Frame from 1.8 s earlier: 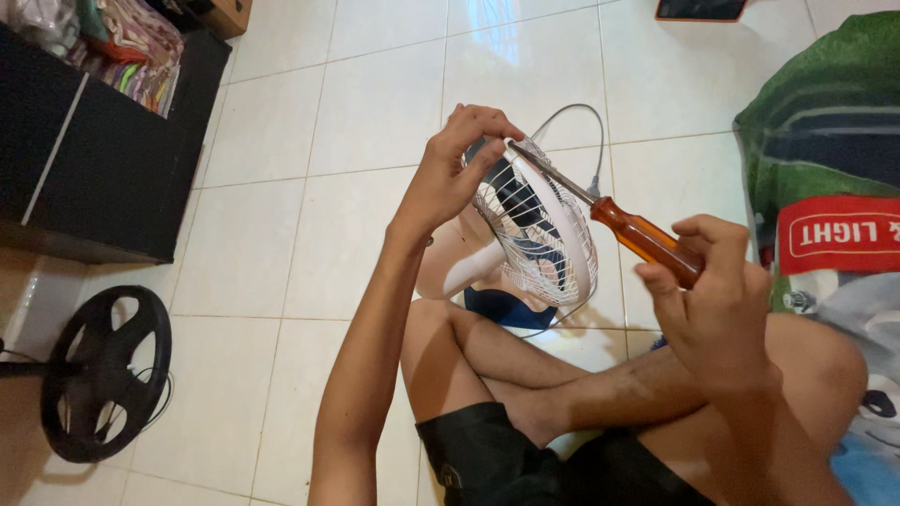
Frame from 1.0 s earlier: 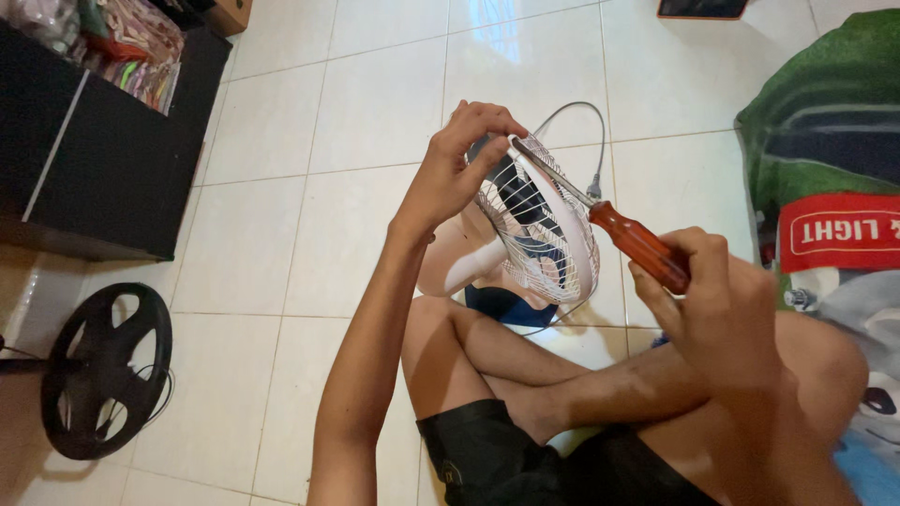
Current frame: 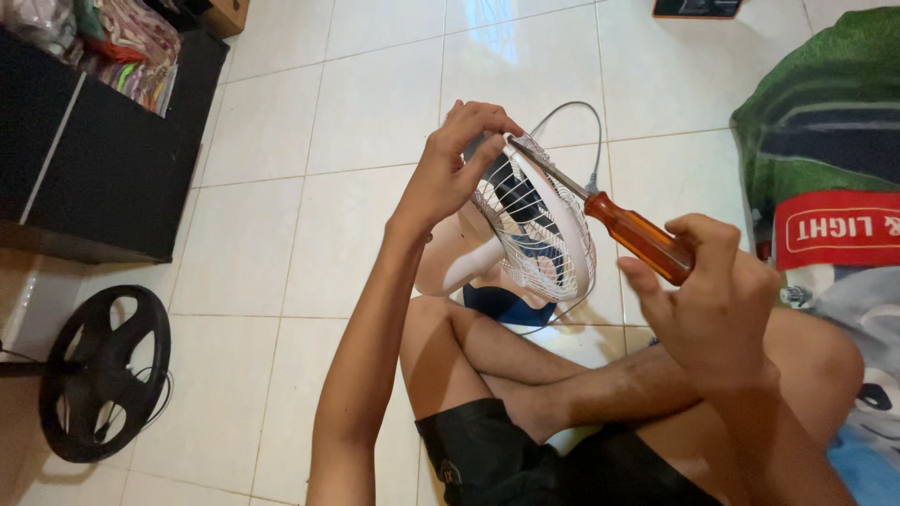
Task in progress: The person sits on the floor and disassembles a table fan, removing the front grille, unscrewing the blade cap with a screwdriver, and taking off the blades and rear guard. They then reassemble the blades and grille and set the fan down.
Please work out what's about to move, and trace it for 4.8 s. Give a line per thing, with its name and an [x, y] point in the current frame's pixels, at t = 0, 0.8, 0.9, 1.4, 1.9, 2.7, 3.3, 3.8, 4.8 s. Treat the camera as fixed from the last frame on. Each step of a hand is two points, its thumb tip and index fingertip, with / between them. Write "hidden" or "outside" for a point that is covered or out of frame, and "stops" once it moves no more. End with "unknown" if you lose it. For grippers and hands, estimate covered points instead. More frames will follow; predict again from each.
orange-handled screwdriver: [605, 211] [608, 210] [607, 207] [604, 209] [599, 206] [697, 174] [657, 237] [637, 232] [637, 232]
white table fan body with blue base: [481, 261] [481, 265] [482, 265] [480, 264] [480, 264] [486, 262] [481, 251] [473, 247] [423, 194]
front fan grille with blue badge: [565, 225] [566, 225] [567, 225] [566, 224] [566, 224] [563, 211] [550, 201] [558, 217] [440, 196]
blue three-blade propeller: [525, 207] [525, 207] [525, 207] [525, 207] [525, 207] [525, 207] [525, 207] [523, 214] [427, 205]
white wire rear fan guard: [505, 215] [504, 216] [504, 216] [502, 216] [503, 216] [505, 216] [496, 209] [503, 219] [427, 164]
left hand: [502, 139]/[513, 135] [501, 140]/[512, 137] [501, 138]/[512, 137] [501, 140]/[512, 137] [500, 136]/[510, 134] [501, 140]/[508, 106] [485, 283]/[445, 223] [461, 275]/[454, 207] [373, 248]/[370, 227]
right hand: [623, 259]/[677, 232] [631, 243]/[662, 226] [628, 248]/[659, 222] [657, 235]/[688, 192] [628, 256]/[673, 200] [719, 208]/[711, 194] [653, 256]/[672, 251] [597, 199]/[573, 198] [486, 176]/[481, 105]

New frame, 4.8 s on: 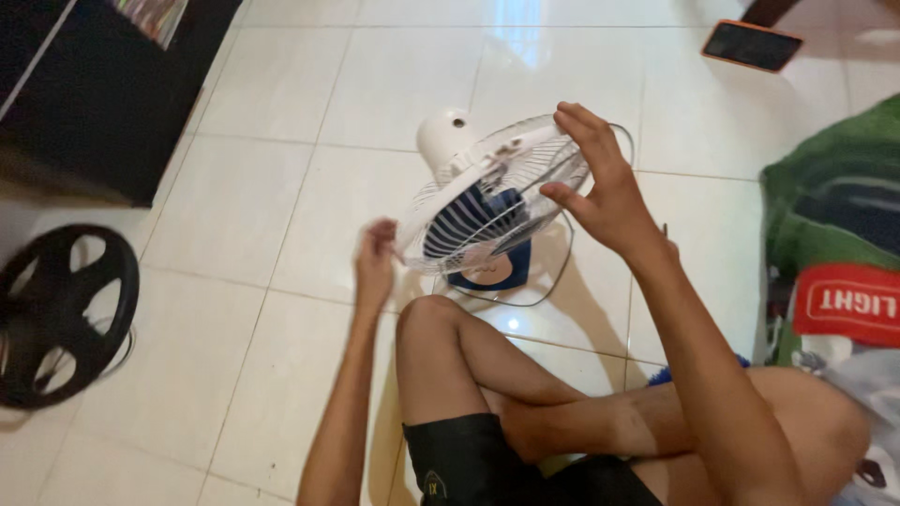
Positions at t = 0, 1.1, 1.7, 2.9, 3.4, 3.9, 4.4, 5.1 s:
white table fan body with blue base: [470, 197] [469, 185] [472, 193] [485, 188] [482, 185] [478, 185] [479, 184] [481, 211]
front fan grille with blue badge: [503, 208] [488, 208] [486, 222] [494, 204] [499, 214] [496, 204] [499, 200] [524, 246]
blue three-blade propeller: [488, 215] [480, 209] [483, 220] [484, 205] [486, 210] [487, 206] [490, 205] [510, 213]
white wire rear fan guard: [481, 166] [486, 161] [487, 167] [489, 165] [494, 168] [493, 168] [495, 166] [523, 181]
left hand: [388, 238]/[387, 214] [417, 267]/[455, 233] [414, 254]/[450, 224] [399, 244]/[441, 221] [403, 244]/[420, 224] [409, 242]/[405, 233] [411, 257]/[421, 249] [428, 268]/[412, 250]
right hand: [541, 191]/[557, 116] [523, 214]/[543, 175] [588, 163]/[584, 144] [563, 206]/[602, 176] [599, 215]/[587, 183] [601, 195]/[568, 177] [603, 197]/[575, 183] [593, 212]/[579, 196]

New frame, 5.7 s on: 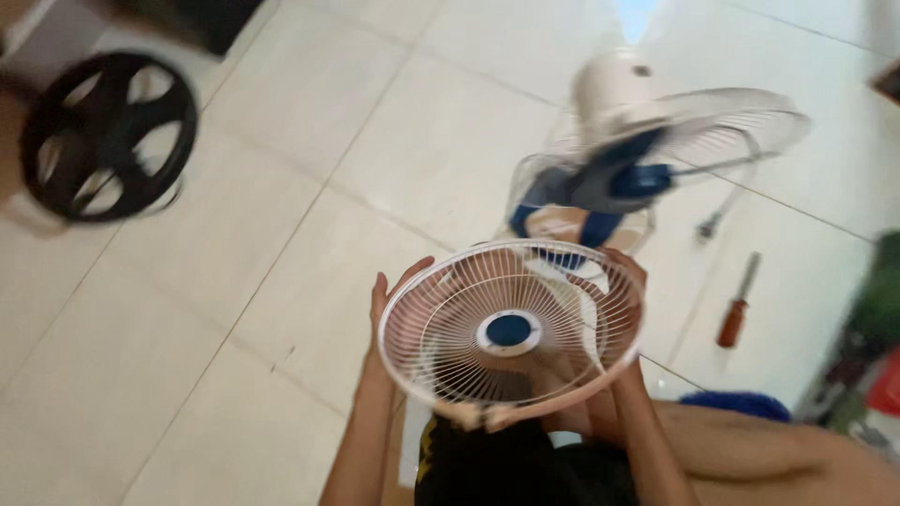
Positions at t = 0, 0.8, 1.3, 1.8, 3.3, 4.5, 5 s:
front fan grille with blue badge: [509, 332] [348, 324] [322, 311] [295, 294] stops
blue three-blade propeller: [627, 179] [627, 179] [627, 179] [627, 179] [623, 163] [436, 279] [315, 292]
white wire rear fan guard: [661, 143] [661, 143] [661, 143] [661, 143] [609, 120] [641, 150] [641, 150]
left hand: [398, 278]/[434, 258] [280, 374]/[276, 373] [283, 377]/[272, 378] [327, 343]/[280, 346] [620, 98]/[665, 68] [367, 335]/[367, 316] [331, 345]/[325, 325]
right hand: [617, 290]/[612, 254] [408, 290]/[413, 276] [394, 288]/[390, 261] [540, 259]/[535, 248] [592, 176]/[636, 171] [432, 310]/[438, 267] [500, 297]/[496, 261]

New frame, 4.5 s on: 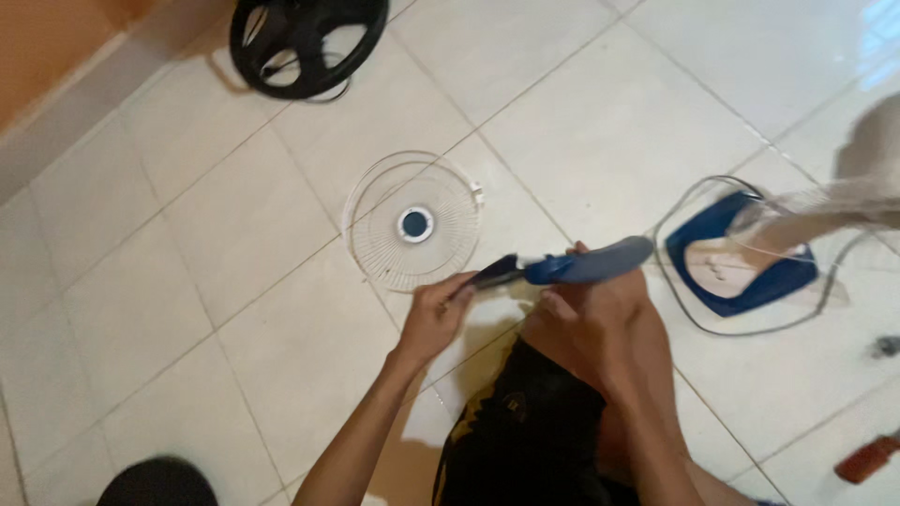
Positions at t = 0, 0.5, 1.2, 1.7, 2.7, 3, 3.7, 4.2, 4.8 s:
blue three-blade propeller: [560, 267] [432, 228] stops
white wire rear fan guard: [830, 214] [830, 214] [830, 214] [847, 210] [824, 225] [810, 215] [811, 225] [815, 231] [816, 231]
white plastic lock nut: hidden hidden hidden [846, 208] [852, 251] [859, 251] [854, 256] stops
left hand: [474, 290]/[479, 273] [425, 280]/[427, 261] [648, 281]/[652, 226] [861, 190]/outside [822, 226]/[857, 223] [817, 212]/[856, 211] [822, 222]/[852, 218] [825, 224]/[849, 224] [817, 224]/[846, 220]
right hand: [544, 295]/[569, 256] [616, 311]/[628, 274] [810, 341]/[852, 322] [886, 213]/[824, 219] [826, 247]/[798, 260] [822, 249]/[854, 259] [887, 274]/[806, 256] [850, 251]/[808, 254] [817, 284]/[825, 269]

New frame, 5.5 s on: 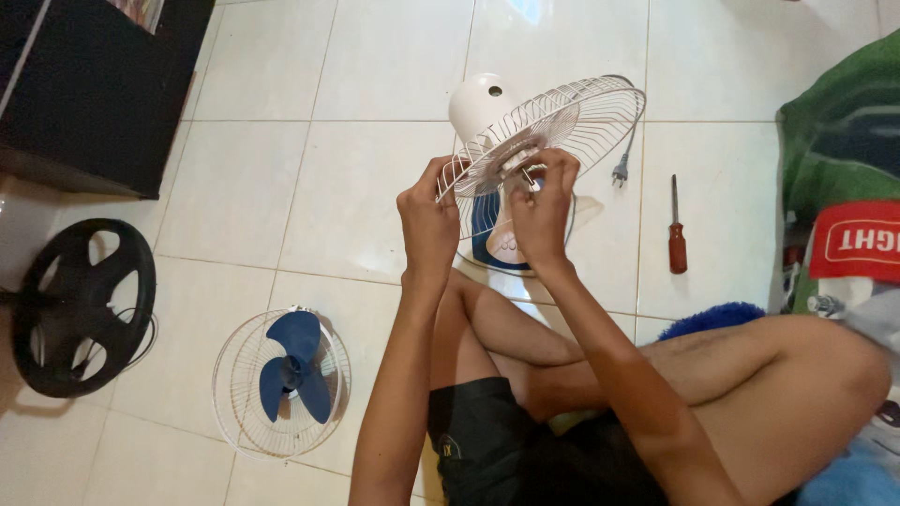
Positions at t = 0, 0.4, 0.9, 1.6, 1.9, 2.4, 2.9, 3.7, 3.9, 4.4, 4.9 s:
right hand: [520, 188]/[533, 152] [518, 185]/[528, 150] [536, 189]/[553, 145] [541, 203]/[548, 151] [558, 197]/[579, 150] [573, 191]/[566, 155] [593, 181]/[574, 152] [584, 189]/[567, 160] [579, 190]/[557, 169] [588, 182]/[568, 169] [575, 181]/[550, 166]

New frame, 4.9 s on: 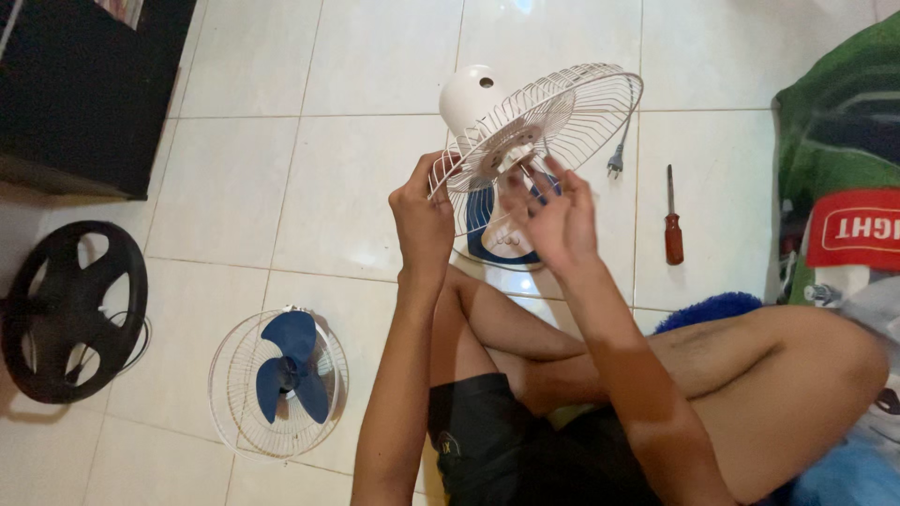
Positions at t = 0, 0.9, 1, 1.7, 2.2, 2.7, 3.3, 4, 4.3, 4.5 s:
white wire rear fan guard: [525, 136] [524, 136] [524, 137] [524, 135] [524, 136] [524, 135] [535, 169] [317, 279] [344, 301] [361, 271]
white plastic lock nut: [516, 155] [519, 155] [518, 155] [518, 157] [520, 156] [526, 182] [613, 246] [600, 253] [532, 265] [494, 259]
left hand: [440, 175]/[450, 152] [442, 168]/[450, 154] [442, 173]/[451, 153] [442, 171]/[451, 154] [440, 177]/[449, 152] [442, 173]/[450, 155] [453, 195]/[454, 178] [302, 353]/[300, 338] [338, 361]/[337, 350] [354, 317]/[355, 307]
right hand: [570, 173]/[544, 158] [573, 167]/[546, 149] [568, 168]/[545, 157] [572, 166]/[541, 150] [571, 165]/[544, 151] [546, 163]/[517, 161] [621, 227]/[608, 228] [613, 230]/[586, 241] [543, 249]/[520, 252] [493, 251]/[482, 250]

